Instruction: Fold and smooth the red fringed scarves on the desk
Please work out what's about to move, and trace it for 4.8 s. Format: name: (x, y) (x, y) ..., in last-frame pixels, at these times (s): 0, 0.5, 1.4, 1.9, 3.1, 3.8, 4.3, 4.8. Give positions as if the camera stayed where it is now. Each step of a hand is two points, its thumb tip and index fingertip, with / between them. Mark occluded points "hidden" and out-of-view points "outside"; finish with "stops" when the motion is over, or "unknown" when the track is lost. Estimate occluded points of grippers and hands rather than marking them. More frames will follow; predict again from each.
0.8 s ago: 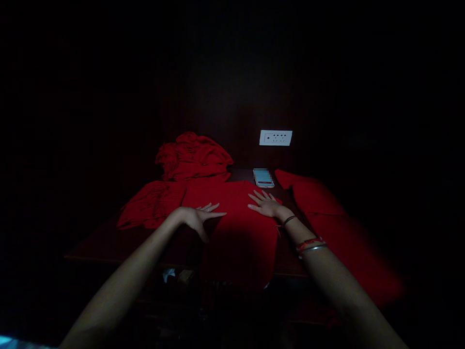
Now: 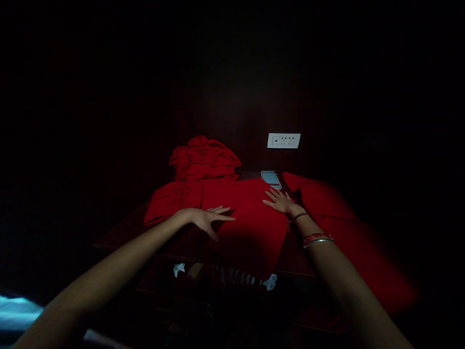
left hand: (215, 242)/(233, 220) (249, 201)/(244, 190) (244, 200)/(244, 195) (247, 197)/(246, 197) (250, 213)/(244, 200) (208, 191)/(197, 177) unknown

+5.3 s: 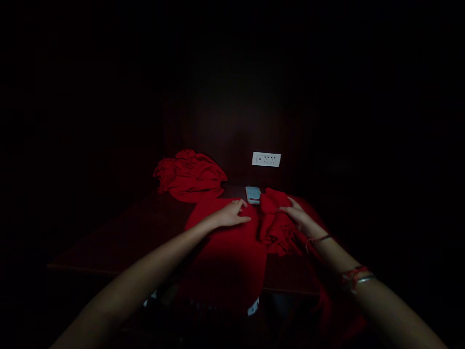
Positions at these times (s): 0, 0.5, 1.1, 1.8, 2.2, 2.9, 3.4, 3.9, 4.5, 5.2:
left hand: (250, 220)/(248, 210) (233, 228)/(232, 216) (232, 210)/(228, 203) (232, 208)/(228, 200) (233, 223)/(230, 204) (223, 228)/(231, 203) (223, 235)/(228, 211) (232, 209)/(230, 200) (224, 213)/(220, 205) (239, 220)/(237, 208)

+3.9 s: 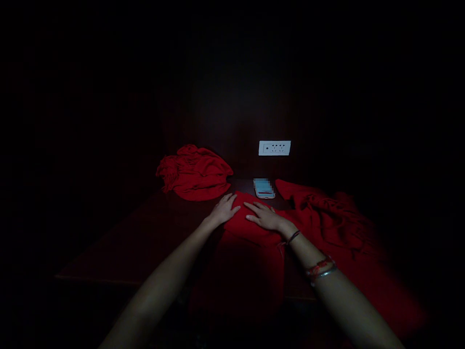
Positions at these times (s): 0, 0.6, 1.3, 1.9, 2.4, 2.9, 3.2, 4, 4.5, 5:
long red fringed scarf: (247, 229) (249, 229) (253, 229) (255, 229) (254, 231) (253, 226) (252, 229) (254, 232) (256, 235) (253, 232)
left hand: (240, 206)/(237, 196) (231, 211)/(227, 202) (247, 218)/(245, 205) (245, 217)/(247, 207) (245, 215)/(244, 206) (243, 212)/(241, 203) unknown
right hand: (248, 216)/(247, 203) (286, 203)/(290, 202) (275, 217)/(277, 204) (342, 205)/(337, 195) (293, 212)/(286, 205) (288, 226)/(279, 218) (279, 232)/(270, 226) (287, 239)/(285, 240) (285, 245)/(279, 246) (267, 219)/(266, 214)

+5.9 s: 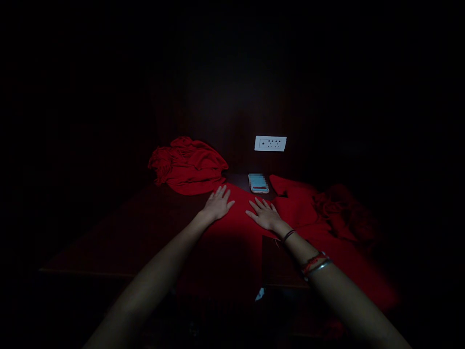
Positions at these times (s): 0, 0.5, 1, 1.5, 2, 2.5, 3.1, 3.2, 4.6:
left hand: (234, 202)/(229, 191) (238, 214)/(238, 201) (224, 223)/(231, 222) (228, 216)/(230, 218) (228, 216)/(231, 218) (221, 218)/(227, 220) (234, 217)/(234, 218) (233, 217)/(234, 218) (252, 229)/(252, 231)

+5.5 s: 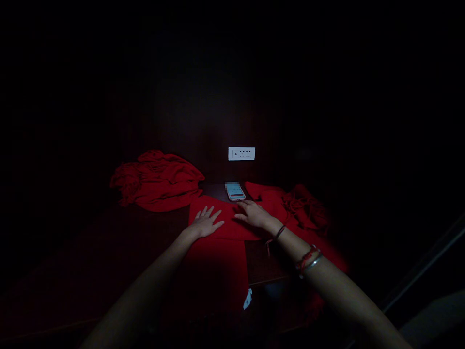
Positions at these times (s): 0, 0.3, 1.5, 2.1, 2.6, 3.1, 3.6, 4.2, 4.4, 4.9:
right hand: (236, 217)/(236, 204) (236, 226)/(238, 214) (248, 223)/(247, 213) (242, 238)/(237, 227) (257, 243)/(254, 239) (249, 236)/(249, 237) (261, 240)/(258, 240) (275, 238)/(274, 239) (277, 246)/(272, 244) (241, 227)/(239, 214)

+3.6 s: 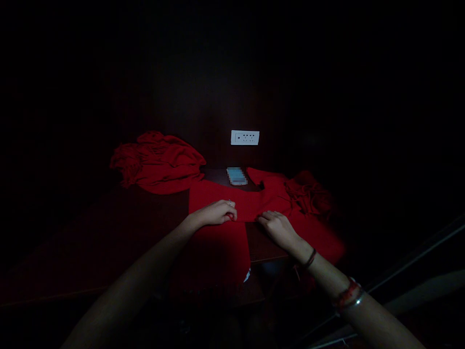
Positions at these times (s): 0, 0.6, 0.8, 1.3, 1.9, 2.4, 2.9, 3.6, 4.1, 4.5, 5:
long red fringed scarf: (228, 219) (228, 218) (228, 218) (228, 221) (229, 220) (224, 217) (221, 218) (222, 218) (221, 213) (221, 210) (221, 209)
left hand: (232, 217)/(234, 222) (233, 218)/(232, 223) (234, 219)/(228, 222) (234, 214)/(232, 201) unknown
right hand: (261, 223)/(259, 223) (276, 222)/(275, 222) (277, 229)/(272, 227) (242, 211)/(241, 198) (269, 209)/(270, 198) (234, 210)/(235, 200) (235, 211)/(236, 200) (236, 209)/(237, 200) (225, 180)/(231, 167) (226, 175)/(228, 160) (223, 173)/(221, 151)

